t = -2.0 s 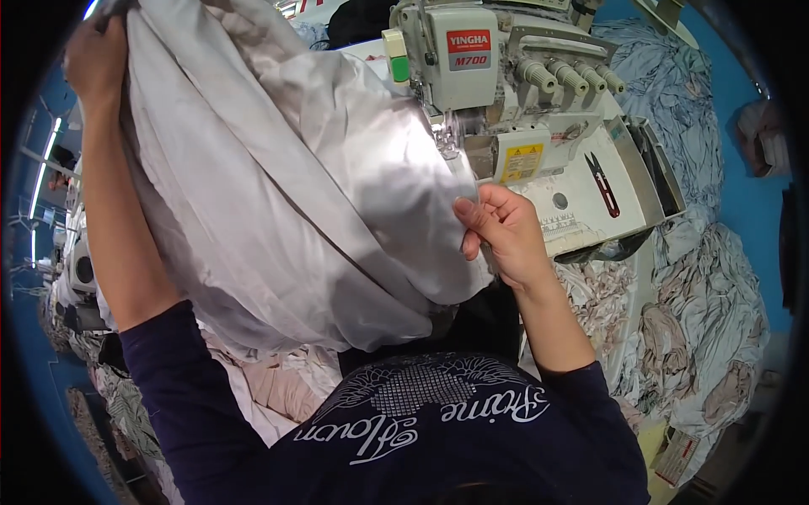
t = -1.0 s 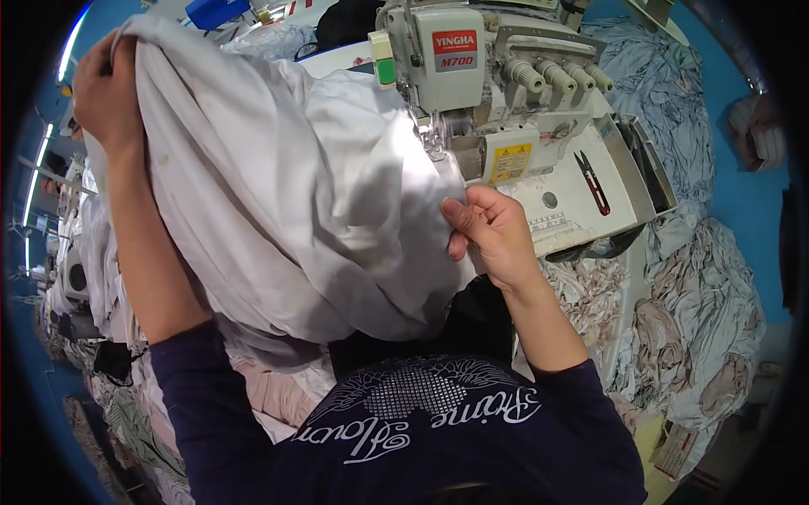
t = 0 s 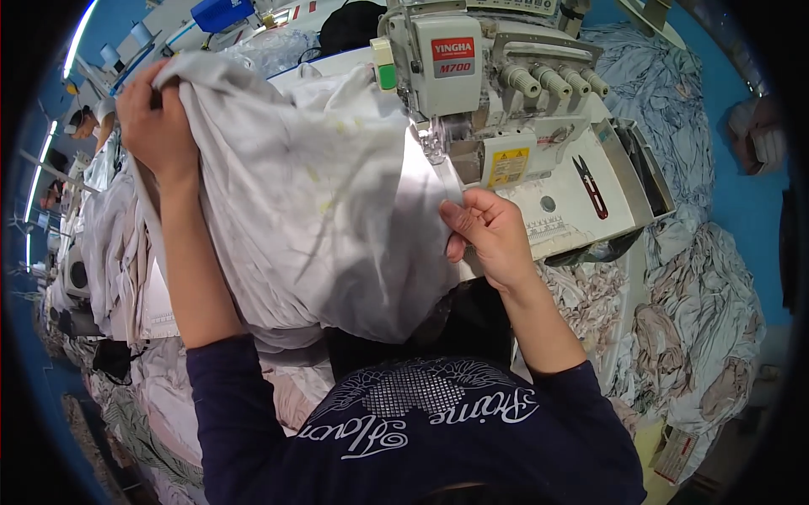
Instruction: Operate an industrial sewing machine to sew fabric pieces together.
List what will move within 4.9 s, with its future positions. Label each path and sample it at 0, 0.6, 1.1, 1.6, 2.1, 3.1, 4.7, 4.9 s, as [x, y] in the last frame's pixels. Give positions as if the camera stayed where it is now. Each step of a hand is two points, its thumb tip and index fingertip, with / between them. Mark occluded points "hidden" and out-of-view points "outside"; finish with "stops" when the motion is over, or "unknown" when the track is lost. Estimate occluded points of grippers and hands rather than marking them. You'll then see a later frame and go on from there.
large white fabric cover with ties: [310, 208] [322, 215] [324, 216] [328, 210] [335, 203] [325, 200] [268, 134] [321, 157]
left hand: [168, 76]/[166, 61] [281, 251]/[284, 235] [202, 158]/[202, 155] [228, 175]/[230, 162] [238, 136]/[235, 131] [205, 56]/[199, 50] [140, 3]/[118, 7] [268, 40]/[250, 2]

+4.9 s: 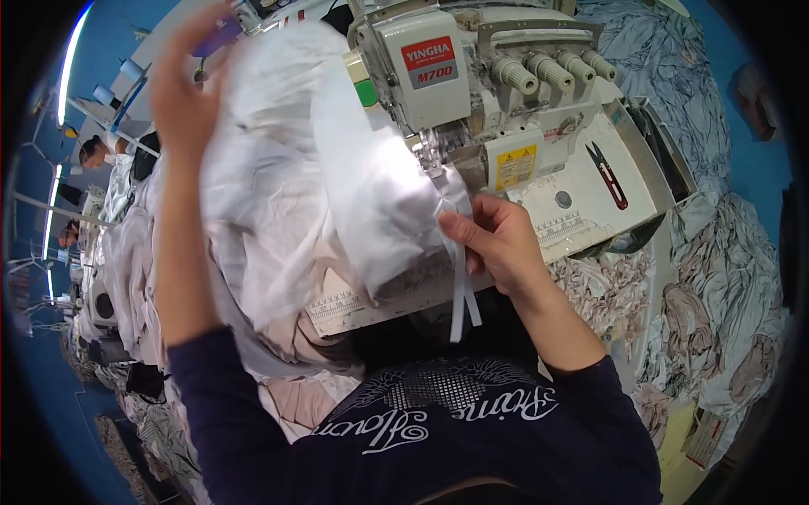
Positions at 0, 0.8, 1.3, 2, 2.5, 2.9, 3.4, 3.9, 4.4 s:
large white fabric cover with ties: [303, 189] [271, 199] [262, 195] [222, 208] [258, 232] [265, 233] [279, 245] [312, 251] [320, 244]
left hand: [223, 77]/[196, 43] [398, 250]/[420, 232] [389, 241]/[416, 217] [351, 210]/[341, 202] [352, 230]/[369, 206] [385, 237]/[405, 211] [379, 202]/[397, 181] [323, 124]/[342, 107] [299, 143]/[304, 101]
right hand: [439, 222]/[451, 234] [457, 216]/[454, 227] [445, 227]/[444, 206] [396, 333]/[394, 327] [439, 287]/[449, 274] [448, 282]/[443, 278] [453, 255]/[452, 261] [443, 226]/[443, 232] [446, 231]/[446, 238]

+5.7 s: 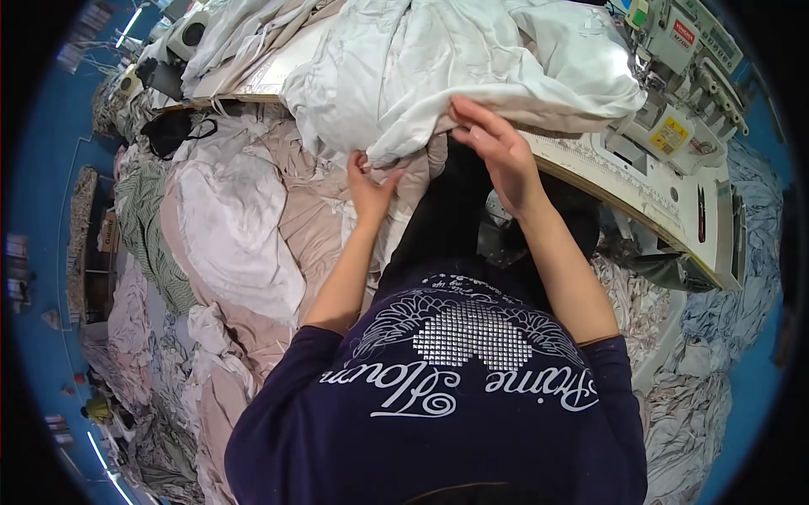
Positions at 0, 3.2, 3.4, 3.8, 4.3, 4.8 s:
large white fabric cover with ties: [430, 76] [494, 106] [449, 79] [483, 74] [508, 73] [542, 76]
left hand: [398, 171]/[365, 155] [409, 68]/[416, 42] [302, 80]/[306, 61] [409, 107]/[419, 76] [393, 128]/[402, 115] [396, 102]/[372, 78]
right hand: [478, 126]/[457, 113] [561, 309]/[561, 305] [494, 231]/[497, 209] [541, 230]/[539, 226] [629, 120]/[617, 130] [627, 120]/[619, 127]

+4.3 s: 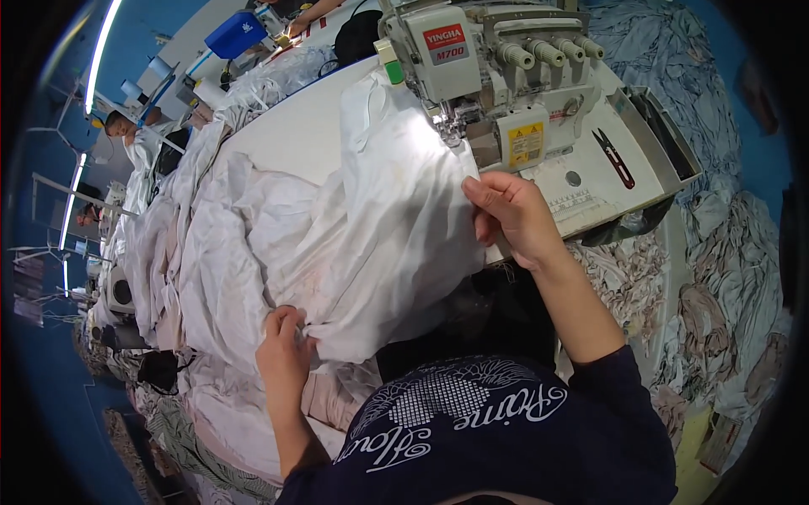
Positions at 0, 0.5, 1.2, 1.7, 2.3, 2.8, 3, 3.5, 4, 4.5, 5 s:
large white fabric cover with ties: [341, 240] [359, 241] [364, 221] [345, 195] [332, 174] [363, 219] [365, 208] [364, 194] [348, 210] [331, 181] [357, 208]
left hand: [305, 333]/[302, 321] [280, 363]/[255, 344] [224, 291]/[220, 296] [175, 168]/[174, 156] [145, 46]/[154, 30] [331, 254]/[316, 222] [259, 189]/[255, 171] [282, 151]/[261, 124] [237, 131]/[235, 120] [188, 31]/[180, 27] [314, 227]/[306, 206]

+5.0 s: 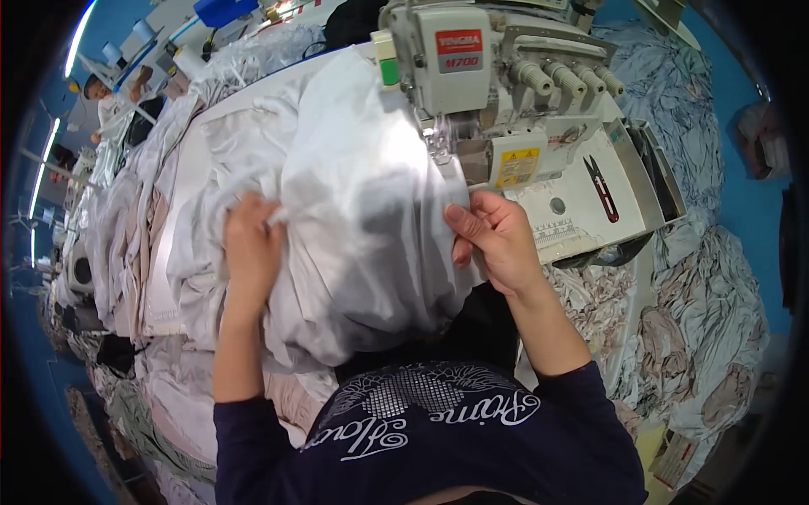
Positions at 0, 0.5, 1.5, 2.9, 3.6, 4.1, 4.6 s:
large white fabric cover with ties: [329, 215] [320, 196] [335, 208] [304, 170] [285, 195] [279, 196] [254, 209]
left hand: [280, 226]/[274, 202] [211, 52]/[207, 45] [253, 160]/[254, 141] unknown
right hand: [451, 210]/[462, 229] [454, 210]/[459, 225] [454, 210]/[456, 224] [453, 218]/[454, 223] [461, 222]/[462, 235] [456, 203]/[450, 213] [462, 219]/[463, 188]

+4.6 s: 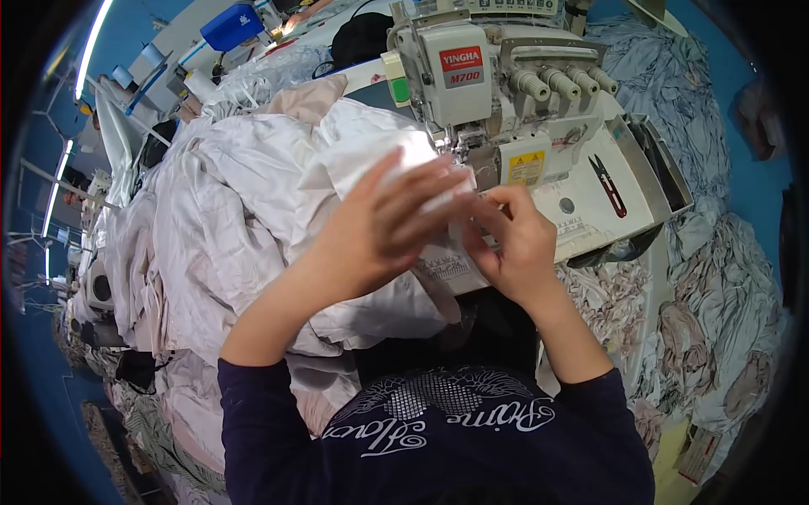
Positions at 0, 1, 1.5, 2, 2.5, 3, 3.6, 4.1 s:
large white fabric cover with ties: [278, 221] [287, 211] [301, 243] [296, 229] [307, 222] [326, 233] [351, 224] [341, 238]
left hand: [409, 239]/[464, 195] [403, 172]/[418, 165] [342, 154]/[374, 136] [390, 232]/[425, 207] [414, 213]/[446, 189] [389, 175]/[430, 153] [347, 91]/[364, 82] [331, 162]/[333, 145]
right hand: [476, 222]/[475, 192] [409, 283]/[413, 260] [444, 283]/[458, 264] [482, 318]/[480, 284] [477, 238]/[470, 243] [470, 227]/[467, 231] [467, 216]/[471, 225] [476, 223]/[478, 227]

